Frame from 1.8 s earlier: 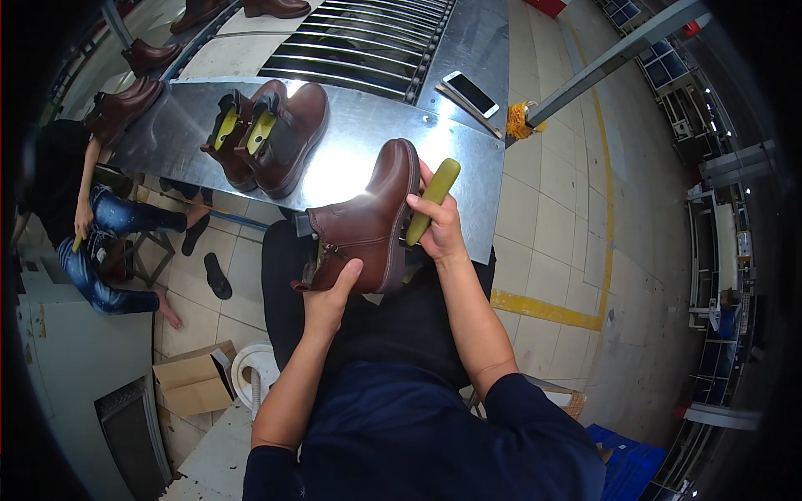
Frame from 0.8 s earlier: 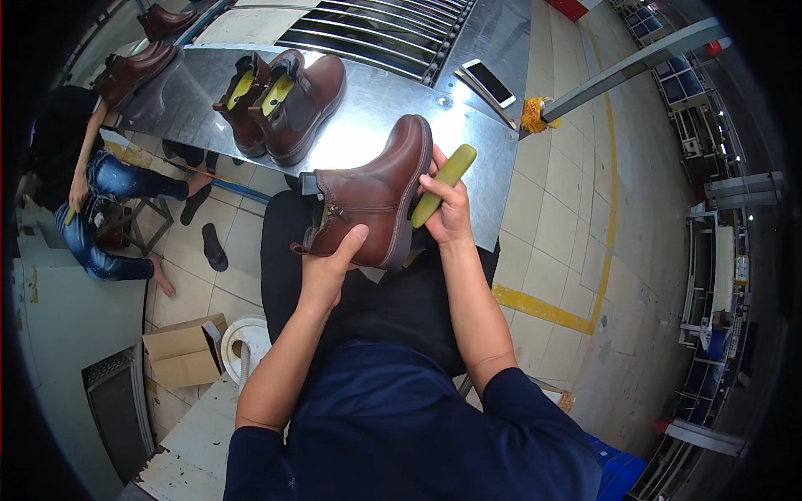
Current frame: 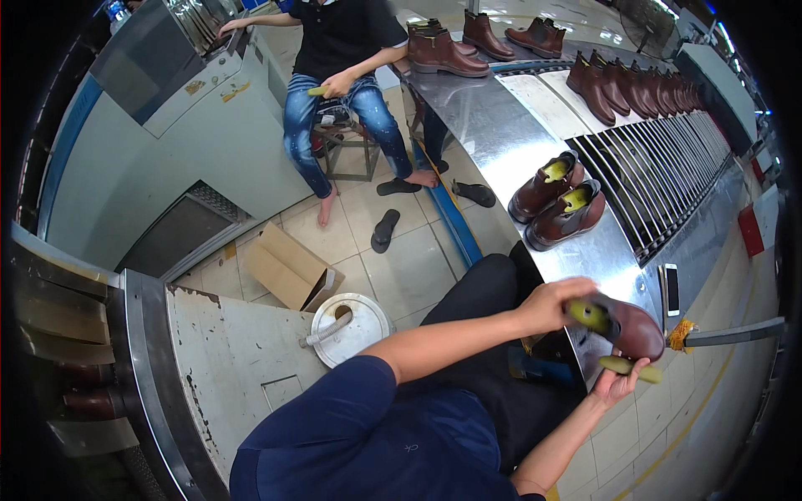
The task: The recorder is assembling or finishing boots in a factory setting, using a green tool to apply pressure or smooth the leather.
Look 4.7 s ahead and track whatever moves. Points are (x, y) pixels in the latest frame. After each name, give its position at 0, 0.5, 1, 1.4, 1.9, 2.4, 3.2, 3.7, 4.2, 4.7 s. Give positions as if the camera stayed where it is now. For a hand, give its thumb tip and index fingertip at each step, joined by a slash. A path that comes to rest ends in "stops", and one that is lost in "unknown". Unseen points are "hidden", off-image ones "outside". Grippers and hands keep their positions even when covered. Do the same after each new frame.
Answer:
green smoothing tool: (630, 369) (606, 352) (588, 353) (640, 348) (627, 348) (633, 348) (640, 274) (633, 281) stops
brown leather ankle boot: (614, 326) (571, 294) (550, 304) (527, 279) (539, 296) (523, 308) (538, 286) (393, 261) (135, 443) (116, 420)
left hand: (584, 324)/(594, 284) (584, 283)/(584, 271) (568, 290)/(564, 284) (527, 264)/(527, 253) (529, 305)/(548, 274) (514, 296)/(533, 289) (545, 300)/(538, 272) (408, 260)/(388, 244) (102, 441)/(96, 463) (89, 409)/(91, 452)
right hand: (645, 361)/(647, 346) (624, 347)/(631, 326) (589, 338)/(598, 313) (653, 331)/(649, 321) (637, 330)/(633, 325) (642, 330)/(640, 325) (633, 262)/(638, 258) stops

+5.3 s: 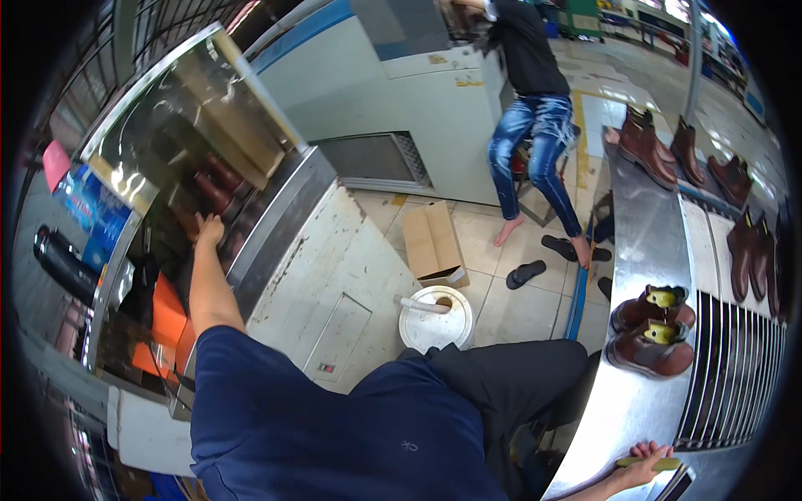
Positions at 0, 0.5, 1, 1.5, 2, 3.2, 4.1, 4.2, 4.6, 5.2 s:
brown leather ankle boot: (650, 351) (650, 351) (651, 361) (622, 385) (622, 379) (627, 407) (627, 397) (630, 400) (631, 397) (596, 356)
left hand: (240, 219)/(239, 215) (553, 290)/(566, 272) (648, 357)/(656, 337) (616, 373)/(626, 361) (609, 374)/(620, 361) (613, 375)/(630, 350) (612, 376)/(627, 358) (604, 394)/(622, 371) (627, 388)/(635, 373) (596, 359)/(617, 333)
right hand: (672, 461)/(676, 460) (672, 457)/(676, 457) (673, 456)/(677, 455) (674, 460)/(679, 459) (674, 458)/(678, 458) (663, 465)/(676, 446) (661, 466)/(678, 444) (659, 464)/(676, 443) (650, 460)/(666, 434) (660, 445)/(669, 428)

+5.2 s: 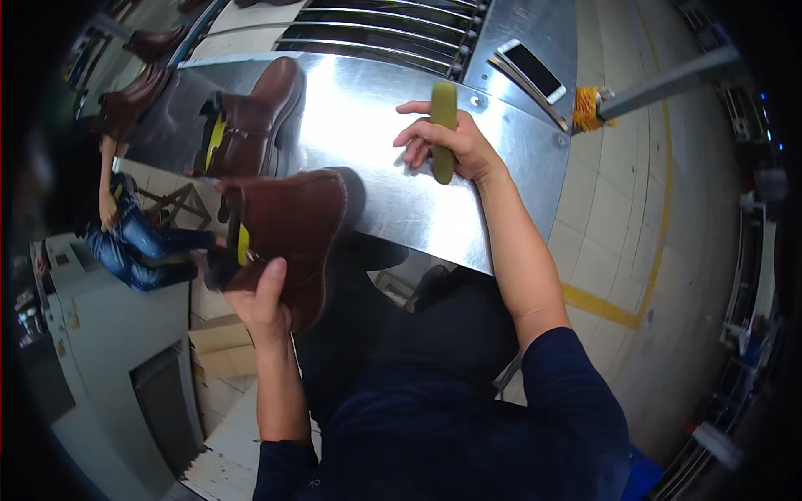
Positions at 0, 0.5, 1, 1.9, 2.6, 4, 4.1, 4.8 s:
green smoothing tool: (444, 133) (423, 132) (399, 140) (347, 130) (422, 180) (456, 139) (482, 116) (469, 118)
brown leather ankle boot: (286, 240) (305, 229) (313, 231) (330, 252) (330, 254) (341, 225) (356, 212) outside
left hand: (275, 260)/(250, 225) (321, 256)/(292, 229) (333, 263)/(300, 225) (315, 256)/(314, 240) (322, 263)/(321, 243) (347, 251)/(316, 216) (375, 250)/(339, 214) outside
right hand: (419, 125)/(400, 110) (397, 112)/(387, 111) (385, 109)/(373, 110) (324, 156)/(311, 148) (438, 113)/(409, 116) (448, 103)/(441, 101) (502, 90)/(494, 78) (454, 83)/(447, 80)

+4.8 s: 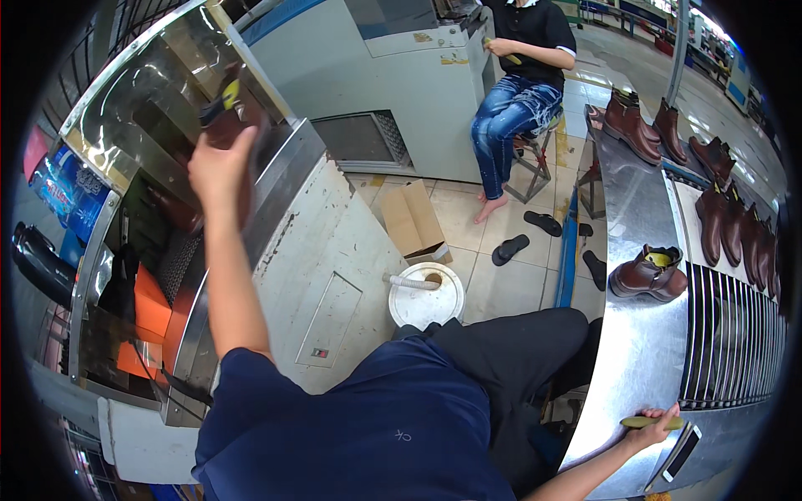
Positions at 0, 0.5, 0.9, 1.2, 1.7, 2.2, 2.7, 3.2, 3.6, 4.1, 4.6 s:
brown leather ankle boot: (229, 144) (202, 173) (230, 157) (263, 141) hidden hidden hidden hidden hidden hidden hidden
brown leather ankle boot: (647, 277) (647, 277) (647, 277) (647, 277) (651, 277) (601, 351) (597, 353) (599, 353) (626, 376) (636, 361) (646, 359)
left hand: (255, 130)/(229, 133) (209, 147)/(190, 160) (221, 122)/(190, 147) (382, 121)/(375, 101) (635, 290)/(639, 275) (575, 353)/(584, 346) (569, 356)/(580, 348) (572, 361)/(582, 352) (590, 358)/(627, 364) (620, 325)/(645, 319) (658, 369)/(648, 304)
right hand: (675, 406)/(675, 401) (672, 408)/(674, 404) (670, 414)/(670, 408) (670, 412)/(671, 407) (668, 403)/(668, 401) (673, 405)/(672, 404) (673, 409)/(672, 407) (673, 411)/(672, 408) (674, 413)/(674, 410) (671, 403)/(674, 399) (664, 393)/(668, 389)

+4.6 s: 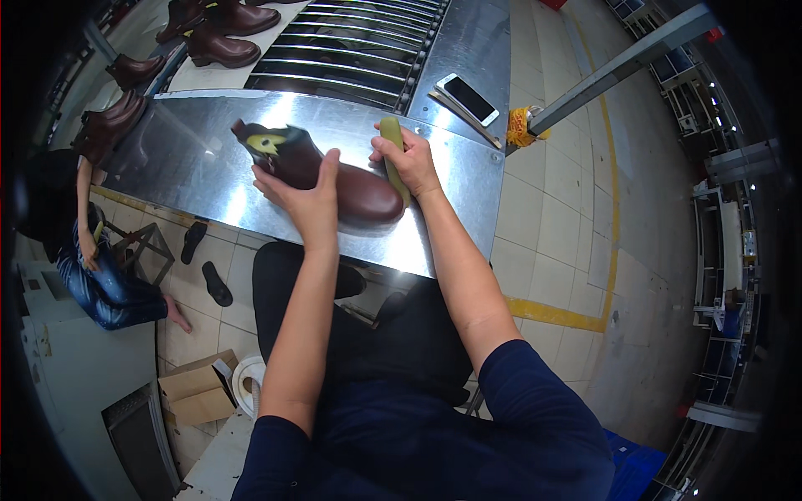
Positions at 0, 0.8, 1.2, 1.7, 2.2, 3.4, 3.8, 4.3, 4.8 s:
green smoothing tool: (395, 160) (400, 157) (412, 166) (438, 203) (437, 196) (416, 242) (414, 306) (371, 137) (331, 131)
brown leather ankle boot: (320, 179) (321, 182) (322, 178) (326, 189) (320, 202) (320, 212) (306, 223) (320, 211) (320, 209)
left hand: (339, 156)/(258, 165) (343, 156)/(255, 163) (344, 159)/(257, 162) (233, 160)/(248, 143) (226, 221)/(255, 186) (334, 202)/(254, 208) (259, 220)/(260, 194) (293, 199)/(290, 188) (298, 202)/(296, 192)
right hand: (377, 139)/(376, 129) (388, 132)/(385, 125) (404, 142)/(407, 130) (446, 168)/(450, 163) (448, 164)/(452, 160) (406, 217)/(416, 211) (405, 287)/(407, 264) (386, 112)/(368, 103) (320, 112)/(321, 112)

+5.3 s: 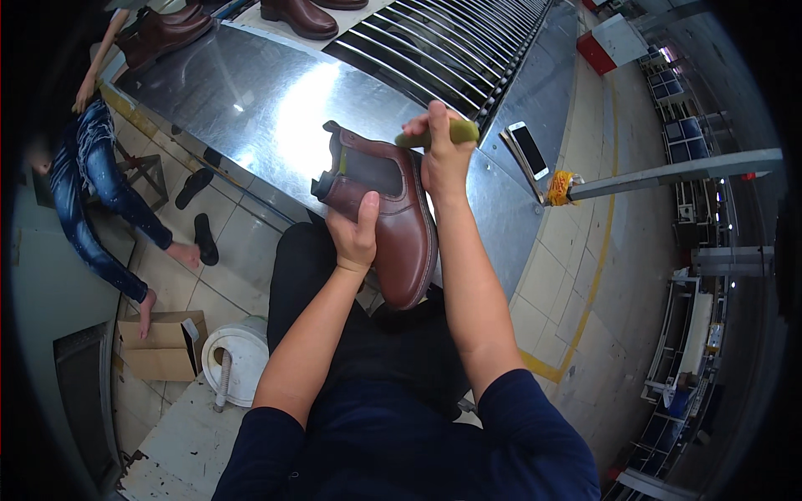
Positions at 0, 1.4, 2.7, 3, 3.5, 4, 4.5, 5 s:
green smoothing tool: (437, 134) (486, 218) (469, 160) (464, 156) (458, 164) (395, 168) (387, 151) (399, 180)
brown leather ankle boot: (382, 210) (386, 210) (295, 247) (302, 260) (301, 250) (318, 259) (322, 259) (307, 256)
left hand: (372, 196)/(369, 185) (373, 193)/(371, 183) (297, 276)/(277, 225) (303, 289)/(293, 249) (307, 282)/(291, 231) (306, 272)/(307, 240) (303, 260)/(312, 236) (307, 277)/(299, 230)
right hand: (435, 109)/(426, 118) (466, 200)/(453, 201) (481, 130)/(463, 134) (459, 132)/(450, 136) (446, 139)/(439, 140) (400, 136)/(384, 152) (370, 141)/(363, 155) (397, 149)/(384, 170)

